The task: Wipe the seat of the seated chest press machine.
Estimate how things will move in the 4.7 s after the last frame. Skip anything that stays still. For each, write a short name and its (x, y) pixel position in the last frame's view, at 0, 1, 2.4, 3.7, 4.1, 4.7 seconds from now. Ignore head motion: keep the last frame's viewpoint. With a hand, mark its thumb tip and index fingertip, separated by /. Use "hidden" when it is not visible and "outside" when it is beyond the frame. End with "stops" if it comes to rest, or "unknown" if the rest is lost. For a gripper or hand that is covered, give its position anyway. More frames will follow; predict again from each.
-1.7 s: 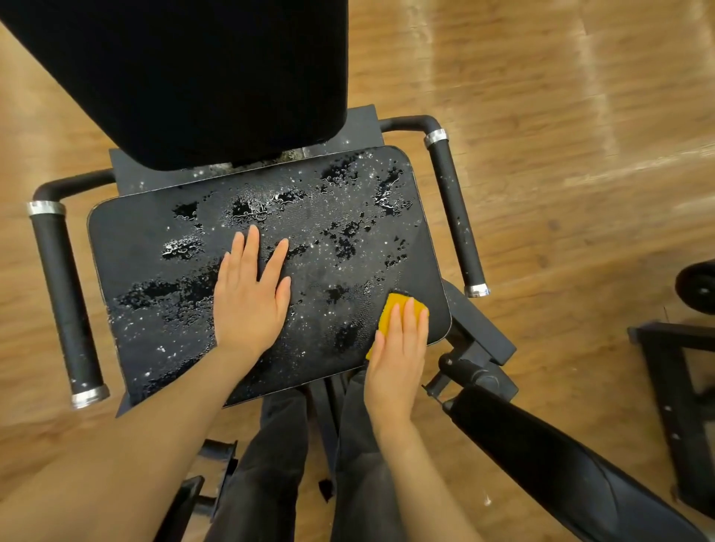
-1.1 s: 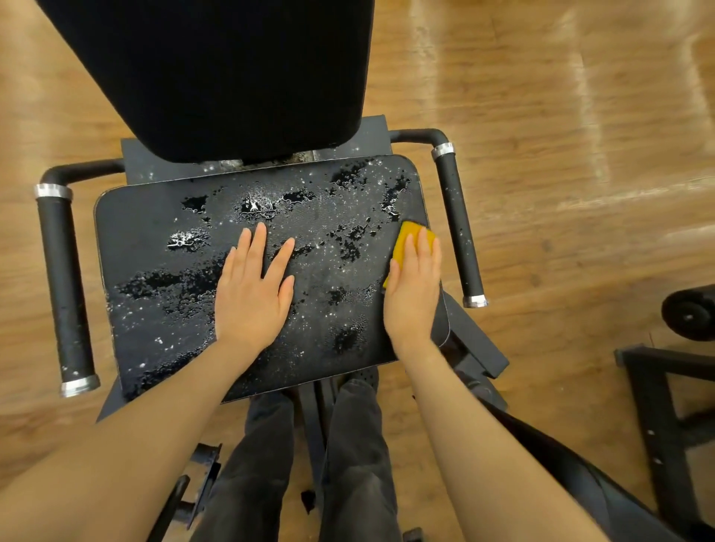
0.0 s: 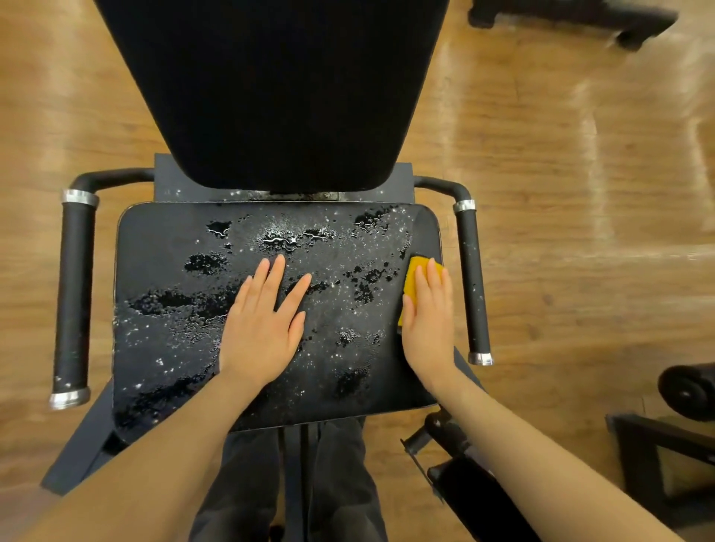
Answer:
yellow sponge: (420, 286) (412, 220) (387, 242) (371, 318) (363, 221) (367, 271)
right hand: (408, 291)/(421, 264) (407, 226)/(420, 202) (379, 252)/(389, 221) (361, 335)/(367, 299) (355, 227)/(367, 198) (359, 285)/(364, 256)

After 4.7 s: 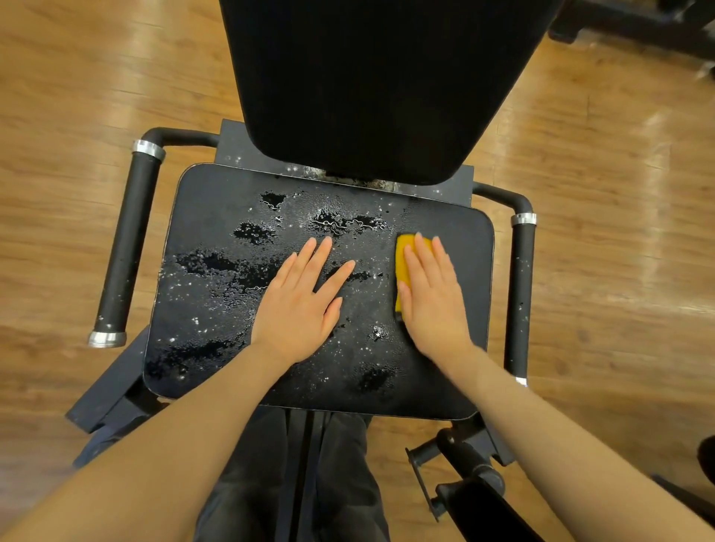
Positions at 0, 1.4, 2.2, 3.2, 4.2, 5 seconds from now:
yellow sponge: (411, 268) (366, 321) (359, 314) (354, 269) (350, 216) (339, 212)
left hand: (338, 295)/(344, 257) (292, 276)/(296, 241) stops
right hand: (401, 280)/(410, 253) (350, 335)/(369, 306) (344, 328)/(360, 296) (345, 284)/(354, 250) (348, 219)/(350, 185) (338, 216)/(341, 182)

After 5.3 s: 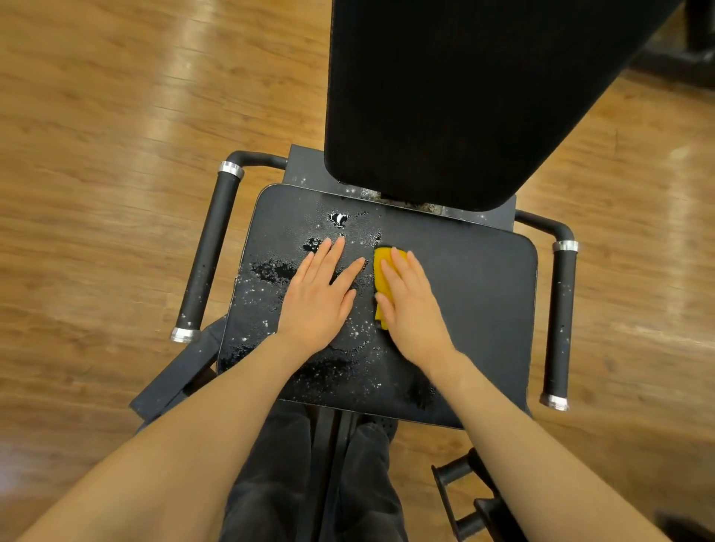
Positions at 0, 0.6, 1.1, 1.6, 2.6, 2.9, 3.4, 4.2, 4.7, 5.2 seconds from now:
yellow sponge: (389, 280) (395, 279) (393, 222) (376, 280) (365, 226) (353, 309) (352, 264) (346, 283) (315, 245) (260, 252)
left hand: (350, 285)/(353, 258) (413, 314)/(407, 276) (403, 241)/(403, 209) (379, 317)/(384, 281) (370, 251)/(372, 219) (367, 340)/(361, 305) (366, 290)/(358, 255) (363, 308)/(351, 271) (334, 267)/(322, 234) (274, 261)/(256, 232)
right hand: (378, 288)/(386, 253) (445, 289)/(451, 260) (428, 275)/(433, 245) (429, 275)/(434, 244) (422, 274)/(432, 245) stops

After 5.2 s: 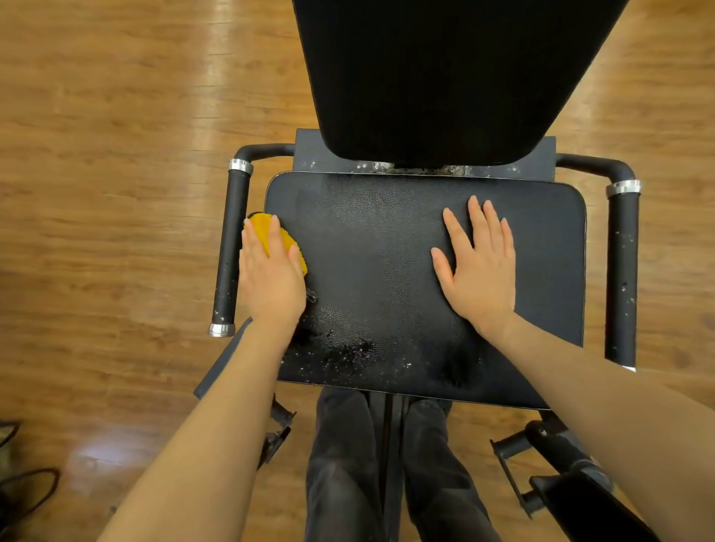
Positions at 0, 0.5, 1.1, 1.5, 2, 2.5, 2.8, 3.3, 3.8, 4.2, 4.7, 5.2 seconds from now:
yellow sponge: (276, 242) (342, 268) (307, 323) (274, 268) (272, 301) (285, 348) (268, 310) (299, 323) (338, 356) (300, 254) (358, 312) (395, 362)
left hand: (290, 249)/(270, 223) (361, 283)/(344, 251) (332, 338)/(307, 304) (290, 278)/(269, 249) (292, 310)/(272, 285) (304, 351)/(280, 326) (260, 303)/(242, 285) (322, 334)/(300, 304) (361, 372)/(338, 339) (324, 270)/(305, 240) (375, 336)/(365, 299) (414, 390)/(401, 348)

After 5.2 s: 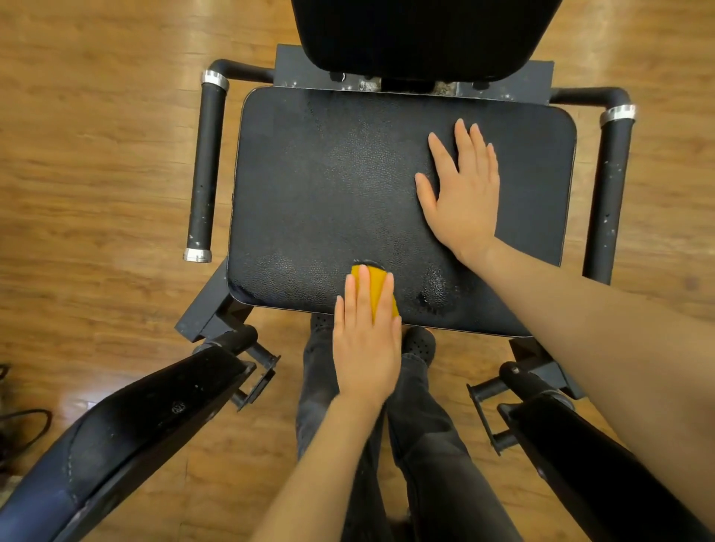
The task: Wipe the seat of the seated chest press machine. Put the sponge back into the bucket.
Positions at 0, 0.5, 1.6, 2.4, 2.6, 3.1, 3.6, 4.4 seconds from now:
yellow sponge: (372, 291) (360, 216) (444, 258) (368, 331) (344, 360) (302, 467) outside outside
left hand: (389, 317)/(378, 277) (381, 239)/(365, 203) (462, 282)/(452, 238) (377, 328)/(371, 294) (351, 352)/(351, 315) (324, 465)/(329, 430) (452, 541)/(442, 519) outside
right hand: (425, 171)/(439, 135) (442, 189)/(450, 149) (500, 240)/(509, 202) (471, 312)/(477, 291) (439, 404)/(446, 378) outside outside outside

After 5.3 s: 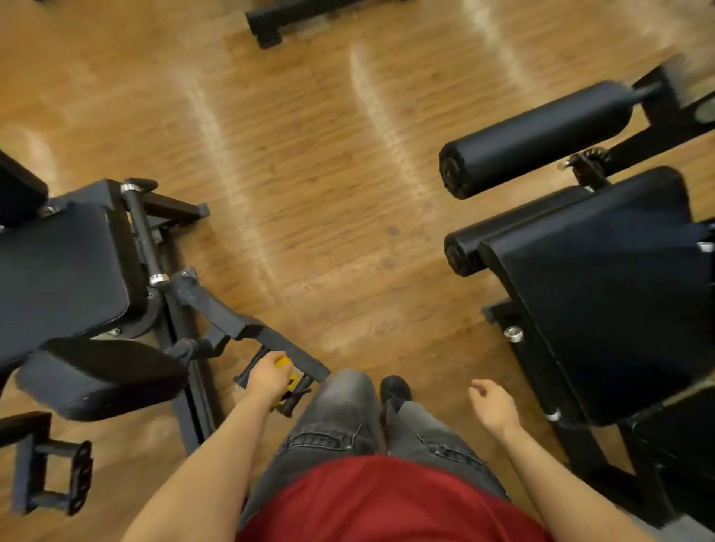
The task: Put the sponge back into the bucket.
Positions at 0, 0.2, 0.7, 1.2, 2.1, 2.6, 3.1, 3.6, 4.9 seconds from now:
yellow sponge: (285, 373) (292, 328) (266, 176) (305, 50) outside outside outside outside outside
left hand: (286, 359)/(282, 352) (293, 315)/(288, 309) (271, 161)/(266, 166) (312, 39)/(307, 50) outside outside outside outside outside
right hand: (470, 392)/(473, 385) (458, 350)/(461, 345) (408, 210)/(414, 216) (413, 90)/(414, 100) outside outside outside outside outside

